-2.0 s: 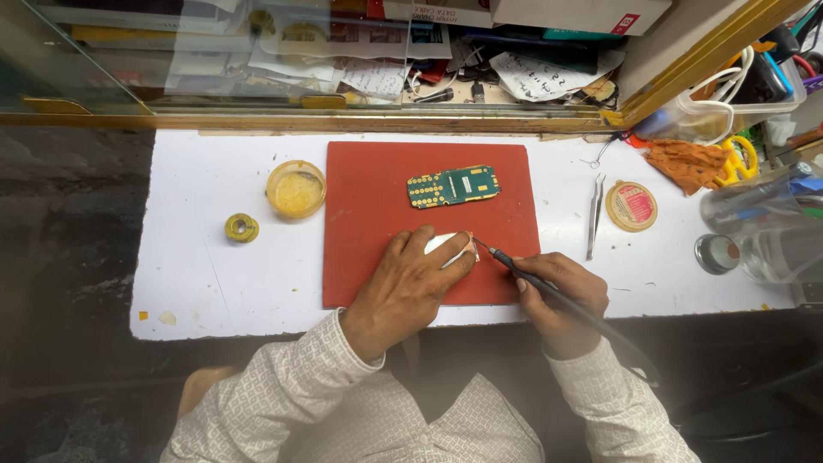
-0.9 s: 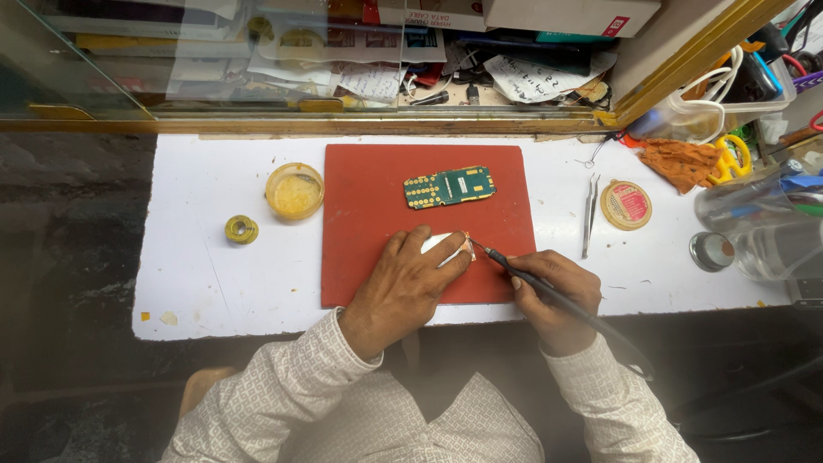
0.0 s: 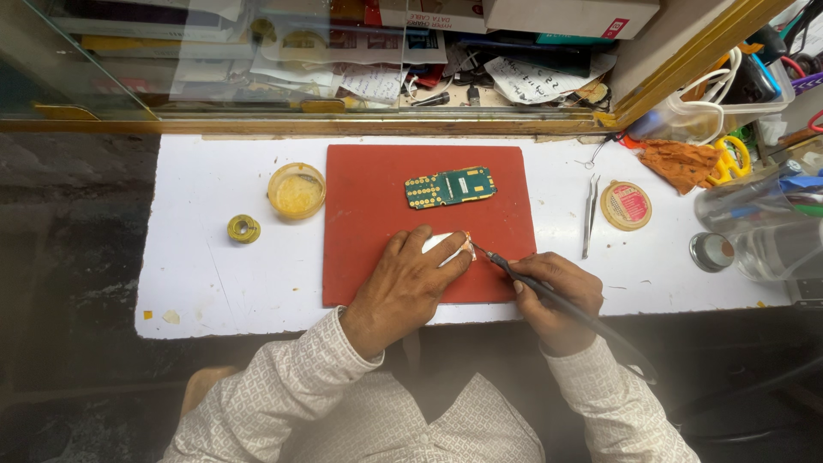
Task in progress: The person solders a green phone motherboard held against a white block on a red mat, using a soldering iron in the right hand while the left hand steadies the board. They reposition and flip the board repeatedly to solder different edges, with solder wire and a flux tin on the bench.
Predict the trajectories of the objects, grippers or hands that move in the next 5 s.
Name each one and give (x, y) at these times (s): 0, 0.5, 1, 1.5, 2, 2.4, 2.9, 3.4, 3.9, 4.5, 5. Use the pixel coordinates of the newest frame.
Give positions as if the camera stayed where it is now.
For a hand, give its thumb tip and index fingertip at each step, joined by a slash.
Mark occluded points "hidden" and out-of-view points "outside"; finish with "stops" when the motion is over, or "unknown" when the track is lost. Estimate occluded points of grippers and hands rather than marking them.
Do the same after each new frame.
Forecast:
right hand: (523, 280)/(515, 261) (523, 281)/(516, 262) (523, 283)/(516, 264) (524, 283)/(515, 265) (523, 283)/(516, 266) (524, 283)/(517, 266) (525, 285)/(517, 268) (526, 286)/(518, 269) (525, 284)/(520, 271) (530, 287)/(521, 273) (542, 287)/(532, 273)

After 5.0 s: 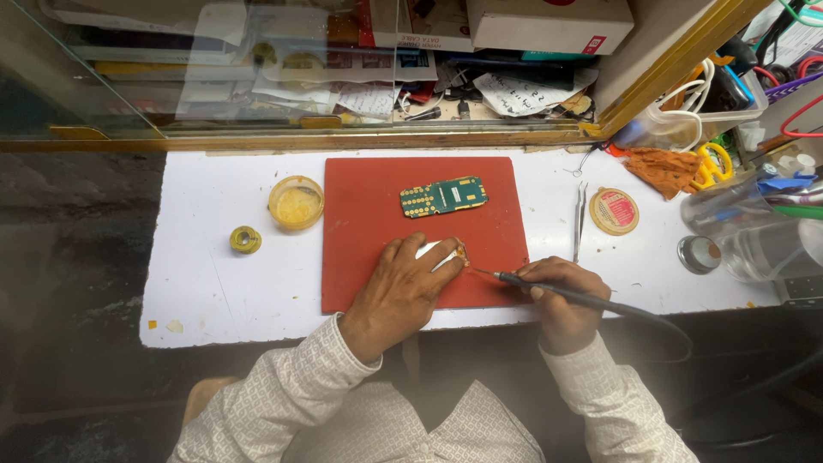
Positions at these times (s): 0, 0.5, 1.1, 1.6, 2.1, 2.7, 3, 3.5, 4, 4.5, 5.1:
black soldering iron: (543, 288) (551, 281) (549, 280) (526, 283) (520, 288) stops
left hand: (433, 277)/(461, 257) (428, 266)/(452, 245) (419, 259)/(444, 237) (428, 269)/(440, 255) (421, 277)/(441, 260) stops
right hand: (538, 292)/(528, 279) (542, 285)/(533, 268) (540, 284)/(528, 267) (511, 281)/(506, 265) (499, 283)/(492, 265) (497, 284)/(490, 264) (496, 283)/(490, 264) (497, 285)/(491, 266) stops

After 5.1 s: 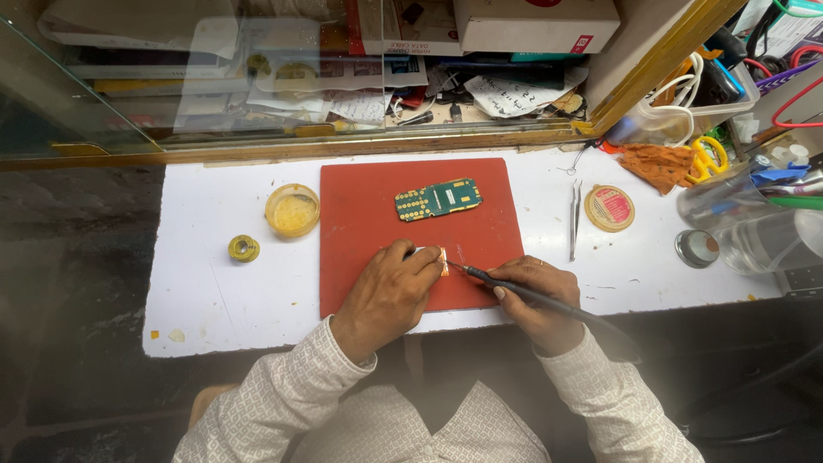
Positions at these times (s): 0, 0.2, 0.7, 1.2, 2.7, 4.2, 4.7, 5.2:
black soldering iron: (521, 291) (521, 291) (522, 294) (523, 297) (535, 276) (545, 271) (547, 245) (538, 241)
white phone display with ribbon connector: (424, 261) (424, 261) (424, 261) (424, 261) (427, 259) (411, 203) (448, 247) (459, 265)
green phone motherboard: (437, 199) (437, 199) (437, 199) (437, 199) (437, 199) (435, 200) (479, 222) (488, 229)
left hand: (423, 277)/(439, 261) (424, 277)/(440, 259) (423, 276)/(439, 259) (421, 278)/(440, 260) (432, 272)/(433, 245) (426, 218)/(419, 188) (469, 237)/(471, 223) (473, 237)/(479, 237)
right hand: (499, 287)/(492, 272) (501, 289)/(494, 274) (503, 291)/(496, 276) (505, 293)/(497, 280) (517, 271)/(513, 257) (526, 257)/(521, 237) (500, 238)/(535, 202) (486, 245)/(527, 204)

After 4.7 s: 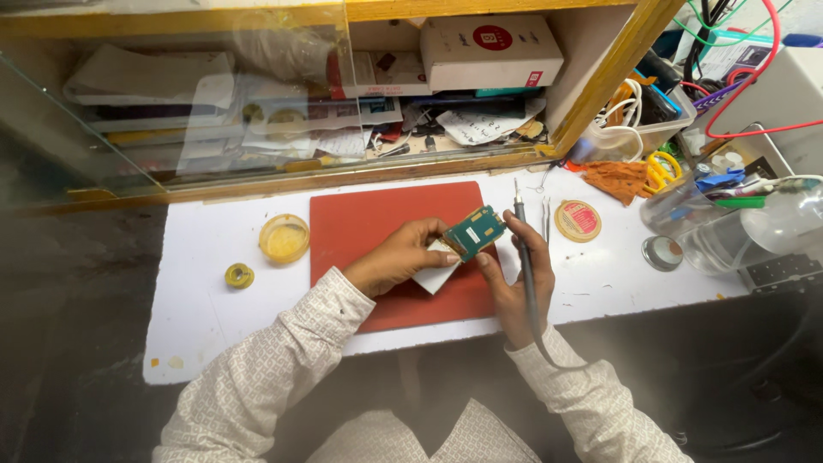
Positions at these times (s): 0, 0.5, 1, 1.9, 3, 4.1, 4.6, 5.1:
black soldering iron: (526, 260) (518, 256) (515, 262) (510, 264) (510, 264) (479, 283) stops
white phone display with ribbon connector: (436, 269) (447, 285) (443, 290) (442, 292) (443, 294) (437, 268) stops
green phone motherboard: (460, 242) (470, 248) (466, 251) (463, 251) (463, 253) (441, 227) stops
left hand: (454, 258)/(456, 245) (458, 258)/(465, 258) (451, 259)/(458, 263) (450, 258)/(457, 264) (445, 261)/(454, 266) (429, 238)/(437, 242) stops
right hand: (482, 256)/(510, 220) (470, 263)/(503, 222) (467, 271)/(501, 228) (467, 269)/(494, 227) (469, 269)/(495, 229) (437, 295)/(459, 265) (436, 298)/(456, 265) (438, 297)/(462, 267)

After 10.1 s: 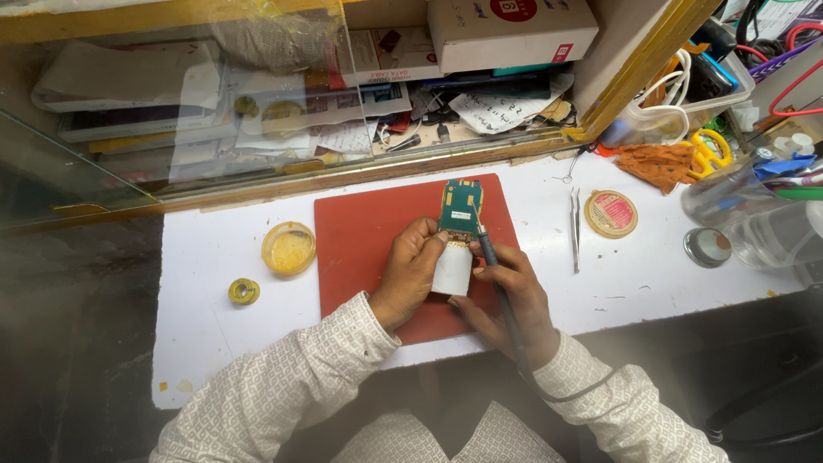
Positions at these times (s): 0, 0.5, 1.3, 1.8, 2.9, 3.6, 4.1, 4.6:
black soldering iron: (500, 287) (500, 287) (500, 286) (500, 287) (538, 293) (532, 298) stops
right hand: (454, 300)/(481, 269) (454, 299)/(480, 269) (454, 301)/(480, 270) (454, 299)/(480, 269) (505, 271)/(504, 251) (491, 276)/(493, 254) stops

